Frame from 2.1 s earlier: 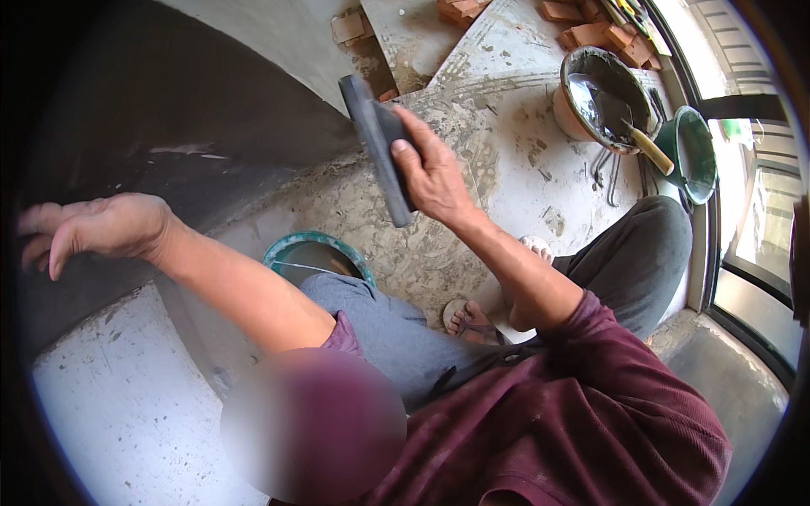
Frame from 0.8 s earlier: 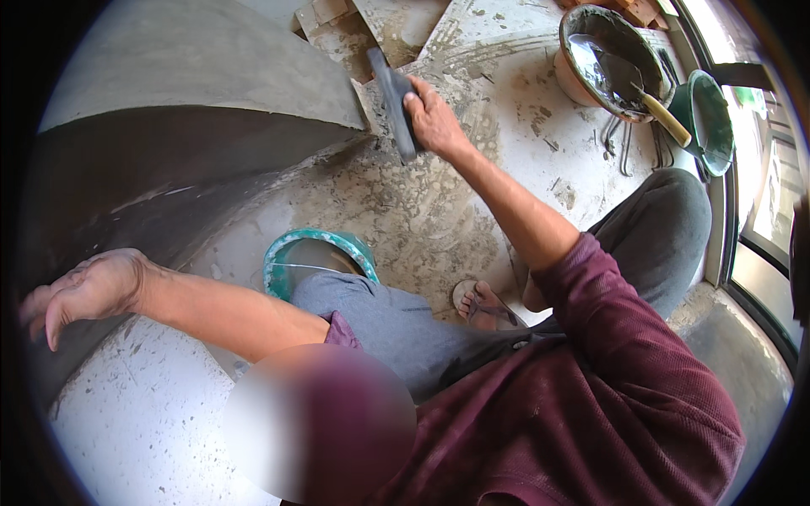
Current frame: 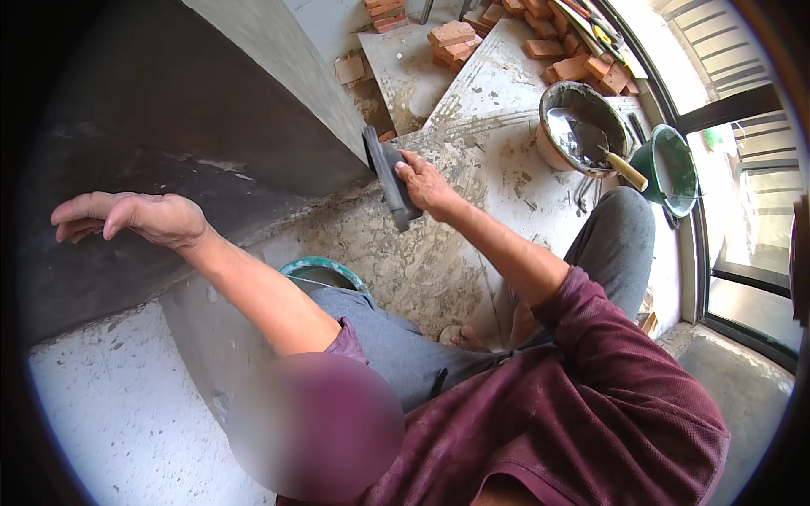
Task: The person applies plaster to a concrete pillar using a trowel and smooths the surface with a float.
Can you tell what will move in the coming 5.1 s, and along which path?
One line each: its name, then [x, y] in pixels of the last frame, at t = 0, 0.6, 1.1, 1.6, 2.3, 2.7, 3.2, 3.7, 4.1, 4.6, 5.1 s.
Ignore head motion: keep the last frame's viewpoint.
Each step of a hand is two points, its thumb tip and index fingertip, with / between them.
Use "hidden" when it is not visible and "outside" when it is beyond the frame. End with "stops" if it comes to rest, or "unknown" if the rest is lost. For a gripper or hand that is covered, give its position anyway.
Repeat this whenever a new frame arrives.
dark grey rubber float: [390, 178] [401, 174] [378, 100] [429, 66] [381, 225] [361, 213] [350, 202] [323, 228] [251, 222] [345, 209] [325, 192]
right hand: [398, 163]/[397, 151] [406, 160]/[403, 158] [387, 88]/[384, 82] [423, 25]/[415, 18] [414, 246]/[417, 249] [450, 255]/[439, 257] [449, 255]/[436, 253] [442, 269]/[428, 268] [441, 265]/[432, 267] [444, 278]/[432, 279] [445, 279]/[431, 281]

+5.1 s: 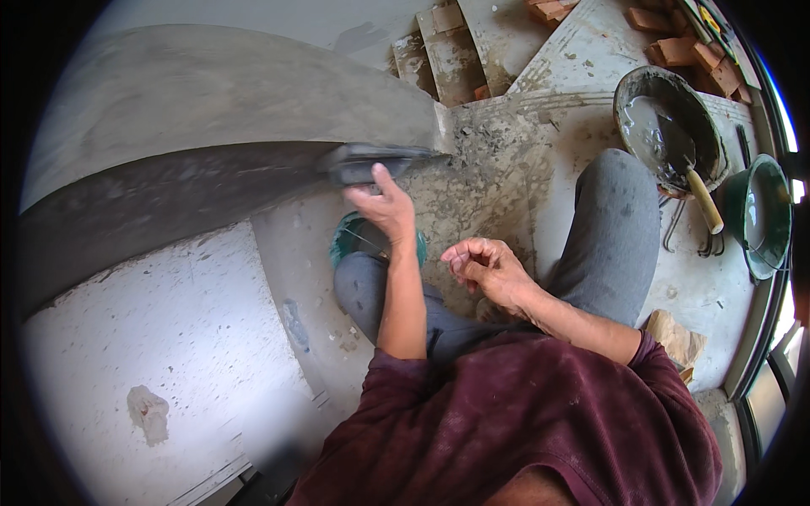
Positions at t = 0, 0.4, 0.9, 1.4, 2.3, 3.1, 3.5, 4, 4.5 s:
dark grey rubber float: [375, 162] [329, 188] [371, 163] [382, 182] [369, 184] [305, 230] [473, 170] [475, 186] [393, 216]
left hand: [377, 166]/[356, 172] [334, 192]/[304, 193] [366, 166]/[345, 170] [391, 188]/[364, 181] [377, 188]/[351, 180] [279, 266]/[278, 243] [465, 205]/[499, 193] [227, 277]/[226, 247] [321, 267]/[323, 260]
right hand: [455, 264]/[444, 262] [457, 272]/[442, 267] [458, 273]/[440, 268] [452, 272]/[443, 270] [457, 273]/[443, 269] [427, 277]/[423, 253] [477, 189]/[485, 172] [472, 173]/[464, 141] [387, 234]/[385, 229]

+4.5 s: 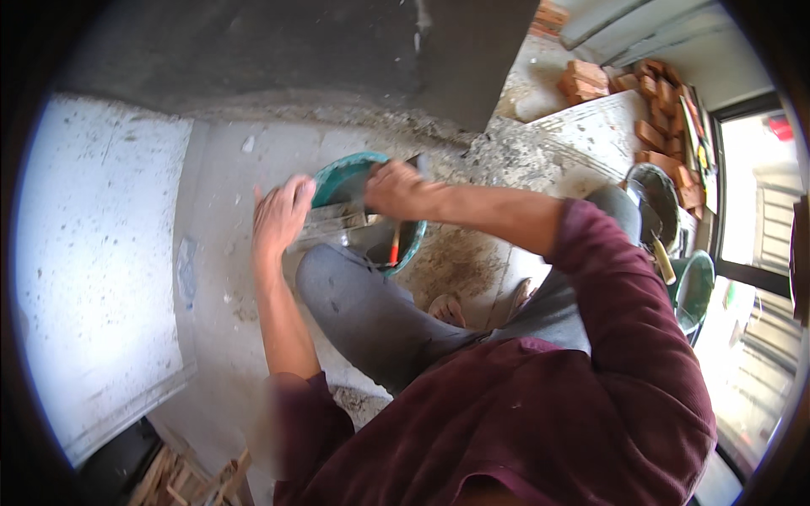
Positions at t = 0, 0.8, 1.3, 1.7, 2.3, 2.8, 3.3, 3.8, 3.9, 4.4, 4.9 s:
dark grey rubber float: [415, 171] [528, 211] [507, 126] [522, 143] [498, 135] [535, 173] [530, 64] [527, 69] [504, 128] [556, 93] [527, 118]
left hand: [311, 186]/[305, 182] [341, 29]/[297, 10] [332, 33]/[291, 14] [332, 36]/[289, 15] unknown
right hand: [398, 186]/[397, 180] [541, 201]/[544, 197] [520, 136]/[539, 111] [535, 150]/[544, 130] [509, 141]/[521, 122] [551, 213]/[543, 174] [546, 102]/[525, 71] [544, 108]/[524, 74] [518, 139]/[494, 126] [568, 98]/[586, 66] [535, 121]/[545, 98]

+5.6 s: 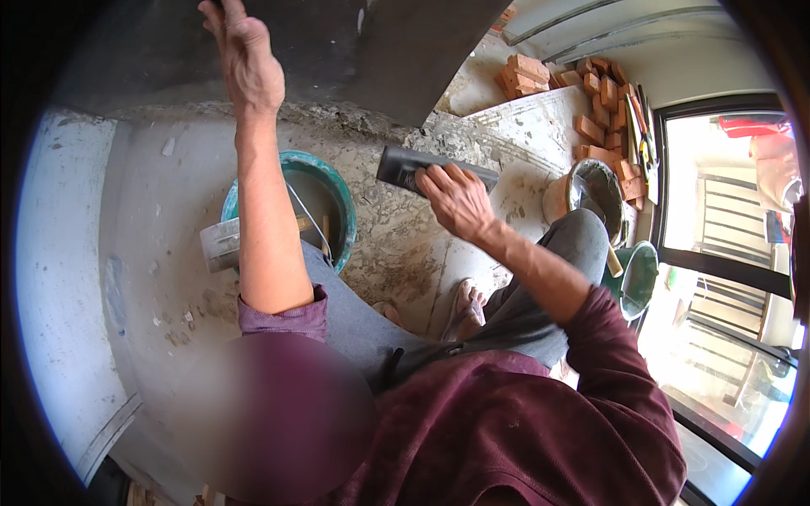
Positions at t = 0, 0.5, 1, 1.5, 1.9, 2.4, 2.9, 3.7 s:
dark grey rubber float: [433, 171] [439, 128] outside [490, 93] [446, 68] hidden outside hidden
right hand: [437, 196]/[422, 175] [425, 152]/[420, 144] [514, 50]/[471, 24] [467, 123]/[440, 106] [457, 105]/[403, 86] unknown

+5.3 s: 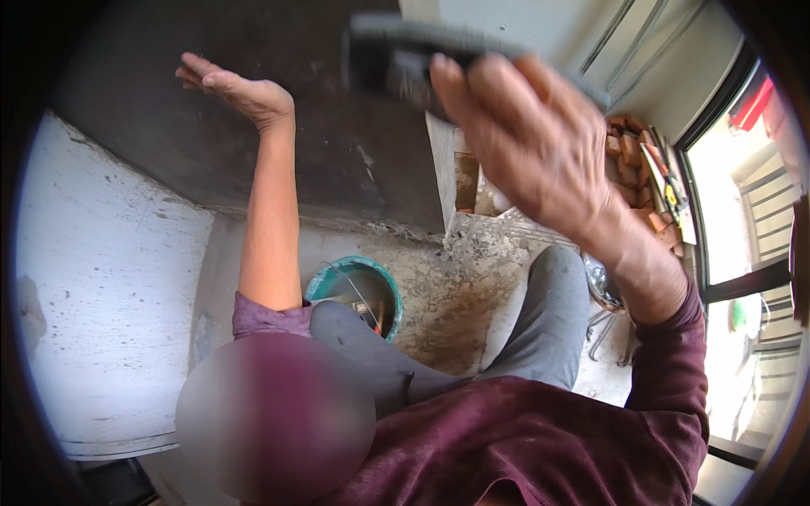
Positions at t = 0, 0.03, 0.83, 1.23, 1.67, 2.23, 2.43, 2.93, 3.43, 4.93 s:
dark grey rubber float: [443, 66] [440, 49] [495, 133] [486, 222] [458, 246] [447, 214] [440, 188] [454, 226] [451, 223] [417, 196]
left hand: [210, 75]/[192, 53] [208, 79]/[192, 53] [227, 81]/[194, 55] [224, 69]/[192, 52] [193, 70]/[159, 56] unknown
right hand: [481, 117]/[457, 84] [477, 94]/[448, 61] [495, 136]/[506, 101] [492, 217]/[502, 203] [464, 238]/[468, 229] [451, 212]/[461, 200] [454, 202]/[465, 180] [451, 225]/[458, 207] [456, 213]/[461, 204] [442, 197]/[448, 172]

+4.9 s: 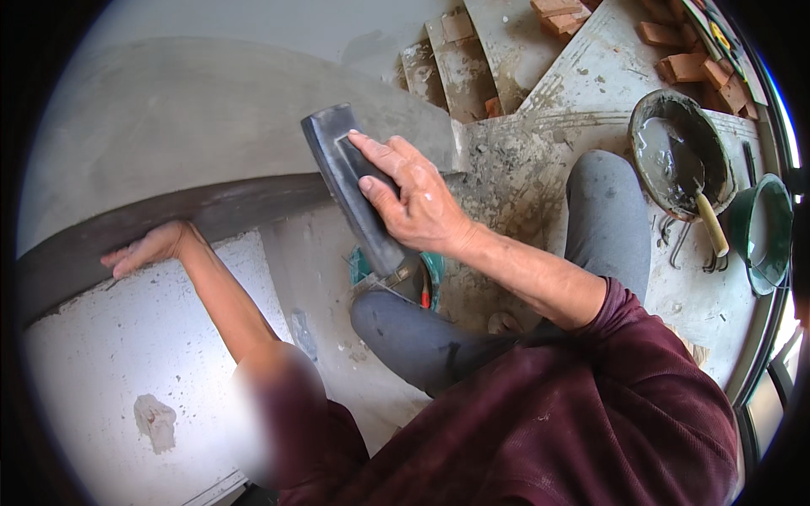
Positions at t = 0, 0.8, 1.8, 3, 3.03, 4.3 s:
dark grey rubber float: [358, 187] [388, 199] [403, 233] [381, 191] [388, 186] [452, 166]
left hand: [112, 275]/[102, 250] [107, 274]/[97, 252] [105, 245]/[99, 252] [106, 275]/[93, 258] [106, 275]/[92, 257] [105, 277]/[88, 237]
right hand: [389, 170]/[385, 131] [407, 192]/[402, 153] [388, 262]/[387, 252] [407, 181]/[401, 139] [405, 182]/[398, 142] [457, 157]/[465, 141]

